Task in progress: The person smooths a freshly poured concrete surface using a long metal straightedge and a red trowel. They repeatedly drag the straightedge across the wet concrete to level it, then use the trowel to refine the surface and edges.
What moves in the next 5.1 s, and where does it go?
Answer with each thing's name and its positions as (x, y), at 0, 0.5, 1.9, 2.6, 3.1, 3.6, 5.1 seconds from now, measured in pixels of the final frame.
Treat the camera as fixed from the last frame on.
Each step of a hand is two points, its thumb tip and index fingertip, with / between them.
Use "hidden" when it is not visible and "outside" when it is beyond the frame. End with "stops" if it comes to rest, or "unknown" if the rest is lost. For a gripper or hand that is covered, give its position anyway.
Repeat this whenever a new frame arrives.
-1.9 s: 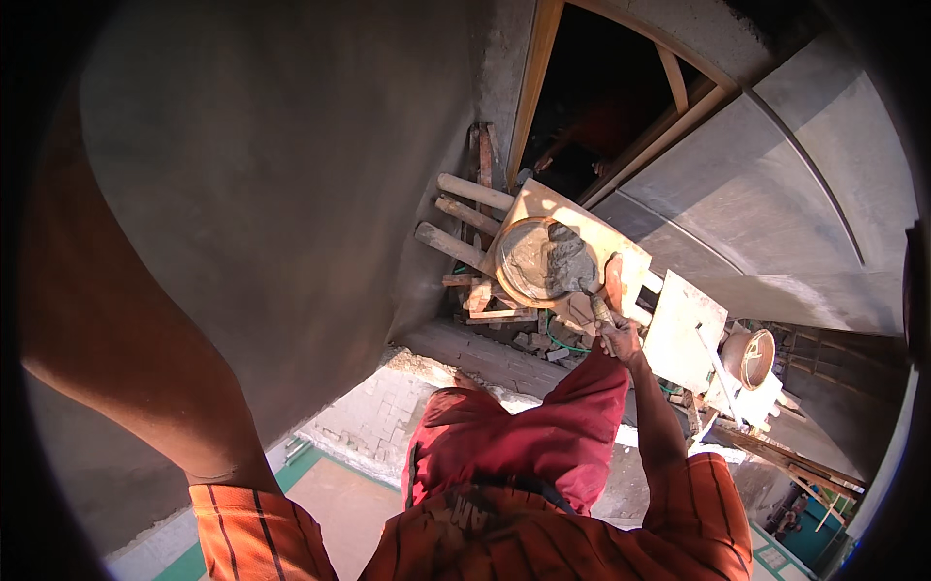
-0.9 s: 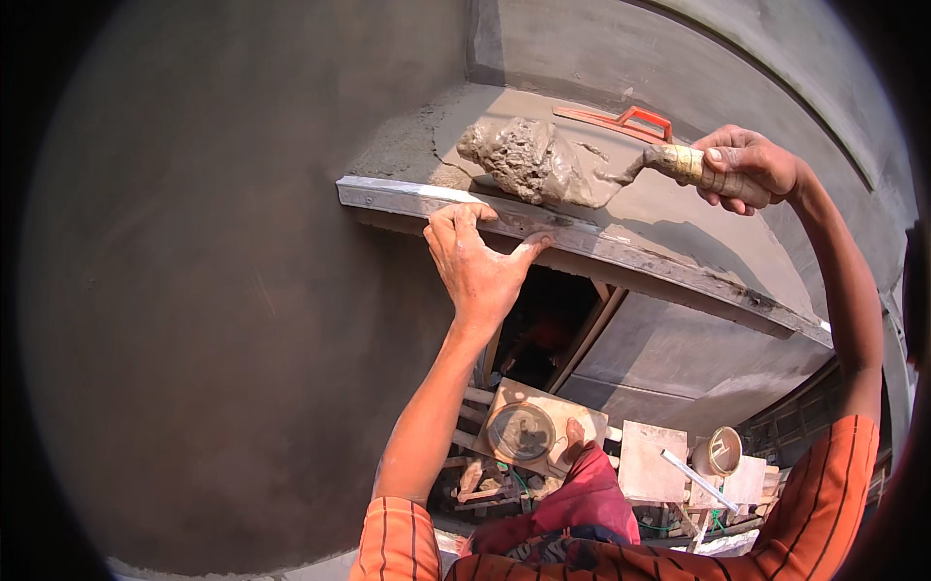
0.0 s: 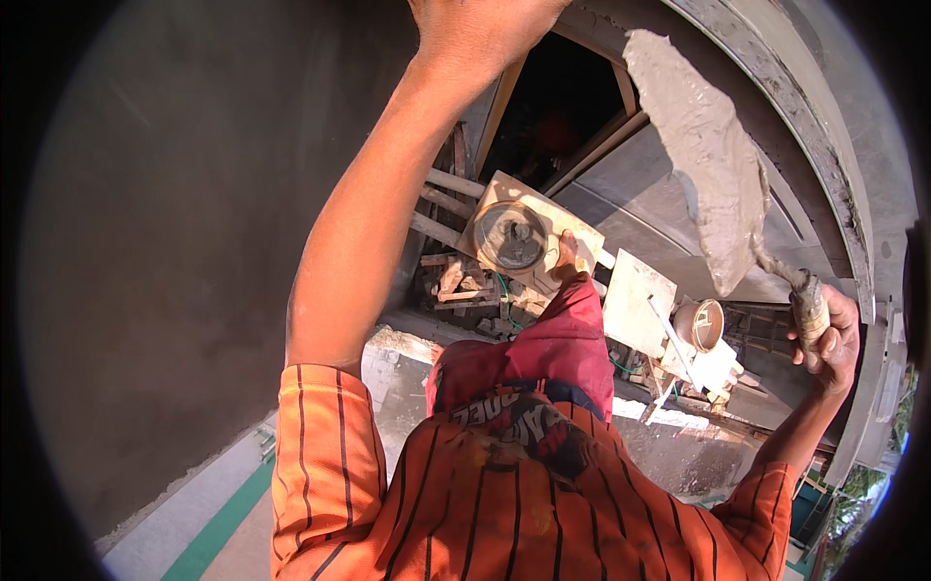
pointed steel trowel with wrapped handle: (735, 211) (602, 269) hidden outside hidden outside hidden
left hand: outside outside (641, 8)/outside (641, 10)/outside (647, 8)/outside stops
right hand: (832, 339)/(794, 287) (680, 378)/(657, 333) unknown

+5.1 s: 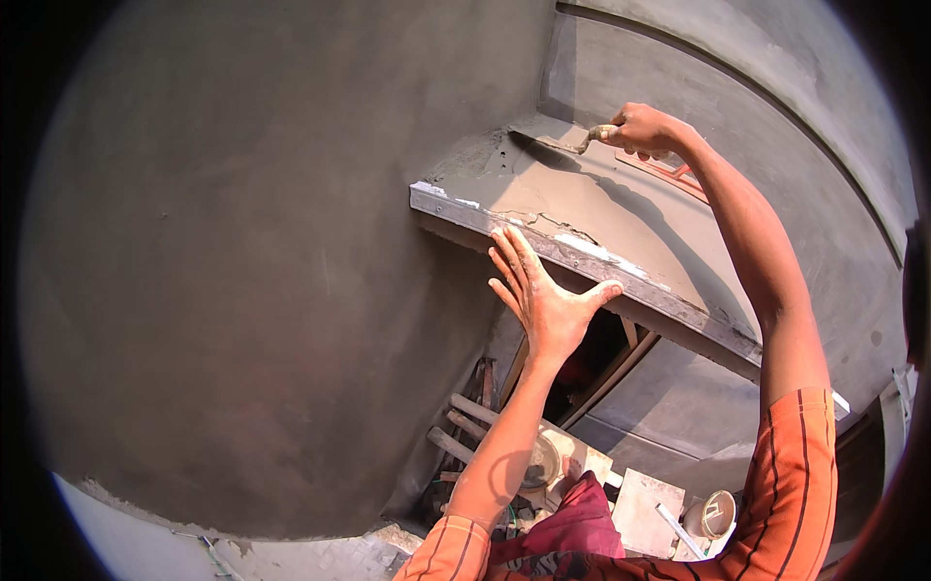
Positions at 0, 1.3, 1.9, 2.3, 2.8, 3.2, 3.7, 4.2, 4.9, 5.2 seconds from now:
pointed steel trowel with wrapped handle: (559, 144) (532, 186) (598, 178) (607, 234) (567, 212) (621, 163) (701, 212) (572, 137) (524, 157) (517, 167)
right hand: (603, 134)/(624, 144) (596, 197)/(605, 172) (661, 187)/(660, 163) (689, 246)/(688, 210) (655, 225)/(649, 188) (673, 176)/(674, 161) (746, 224)/(745, 207) (610, 132)/(624, 142) (572, 155)/(583, 152) (579, 165)/(579, 150)

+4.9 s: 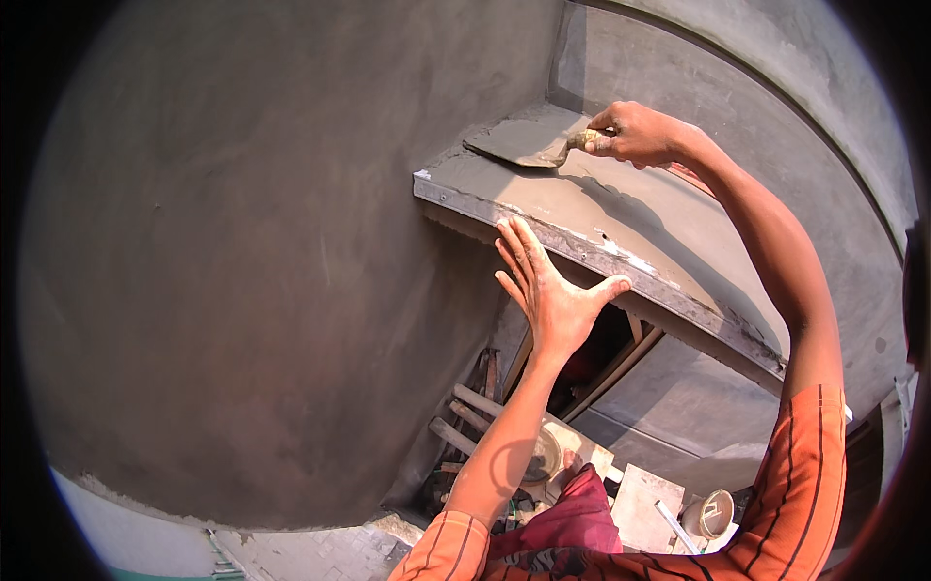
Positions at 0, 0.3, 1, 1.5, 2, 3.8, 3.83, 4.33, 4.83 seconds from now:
pointed steel trowel with wrapped handle: (535, 145) (528, 156) (606, 136) (512, 157) (557, 130) (516, 161) (517, 160) (532, 153) (571, 127)
right hand: (585, 145)/(597, 142) (593, 155)/(593, 140) (654, 134)/(654, 128) (584, 157)/(580, 118) (625, 131)/(614, 103) (595, 153)/(592, 130) (593, 153)/(591, 132) (605, 148)/(595, 125) (616, 131)/(620, 126)

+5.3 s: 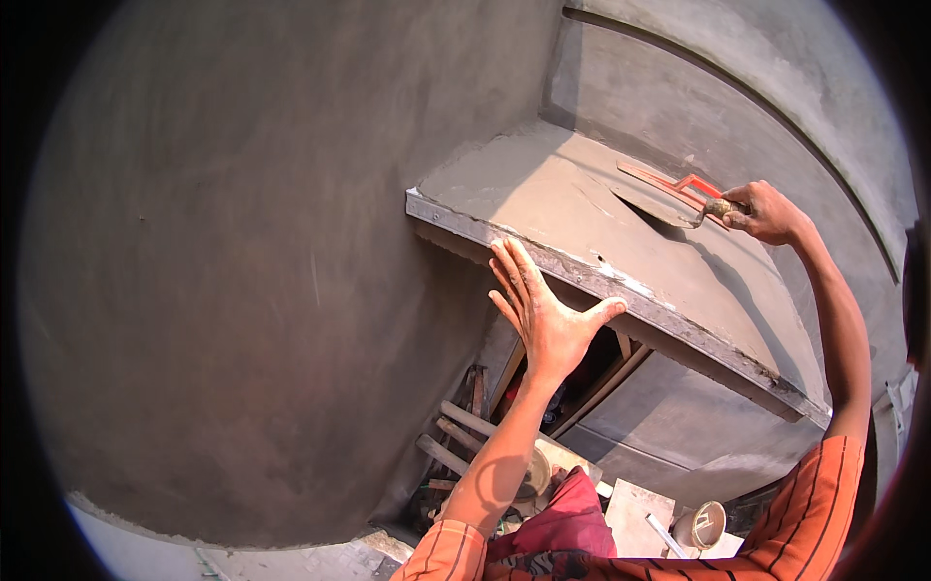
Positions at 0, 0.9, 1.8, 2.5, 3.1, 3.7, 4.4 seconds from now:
pointed steel trowel with wrapped handle: (672, 209) (722, 252) (698, 234) (655, 214) (723, 245) (635, 202) (504, 185)
right hand: (726, 221)/(721, 202) (764, 267)/(770, 258) (747, 259)/(751, 246) (716, 236)/(717, 213) (768, 263)/(771, 254) (695, 218)/(694, 195) (586, 178)/(570, 145)

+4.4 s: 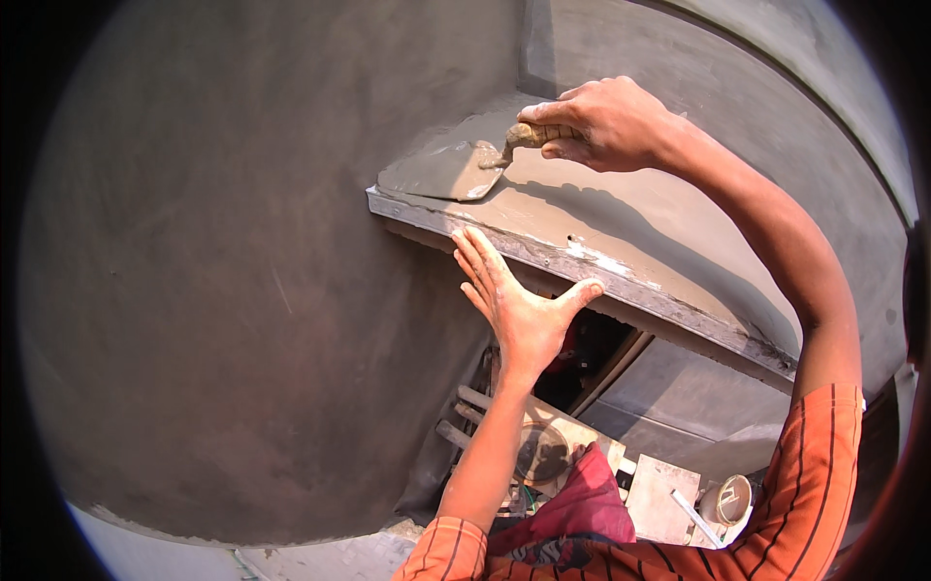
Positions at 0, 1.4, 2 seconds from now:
pointed steel trowel with wrapped handle: (465, 168) (578, 119) (654, 205)
right hand: (554, 149)/(533, 115) (614, 118)/(618, 113) (726, 236)/(719, 197)

